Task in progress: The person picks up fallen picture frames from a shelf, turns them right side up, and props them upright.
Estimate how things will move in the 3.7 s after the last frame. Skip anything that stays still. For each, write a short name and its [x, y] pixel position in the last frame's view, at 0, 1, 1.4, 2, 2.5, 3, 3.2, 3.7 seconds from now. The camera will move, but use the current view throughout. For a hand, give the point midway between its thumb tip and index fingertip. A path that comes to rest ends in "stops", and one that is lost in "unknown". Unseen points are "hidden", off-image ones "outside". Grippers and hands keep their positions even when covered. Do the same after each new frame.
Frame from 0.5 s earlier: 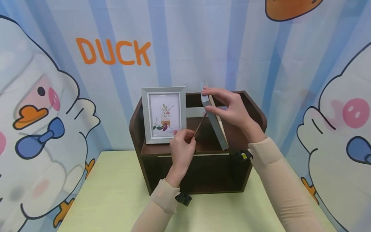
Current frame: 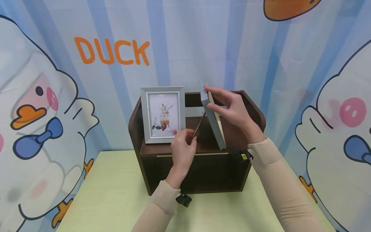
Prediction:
cream picture frame with leaf print: [214, 117] [213, 116] [213, 115] [209, 113] [209, 111] [213, 112] stops
left hand: [194, 133] [210, 121] [212, 120] [202, 120] [194, 118] [195, 115] stops
right hand: [206, 99] [210, 102] [209, 103] [214, 105] [221, 107] [228, 110] [231, 112] [232, 115]

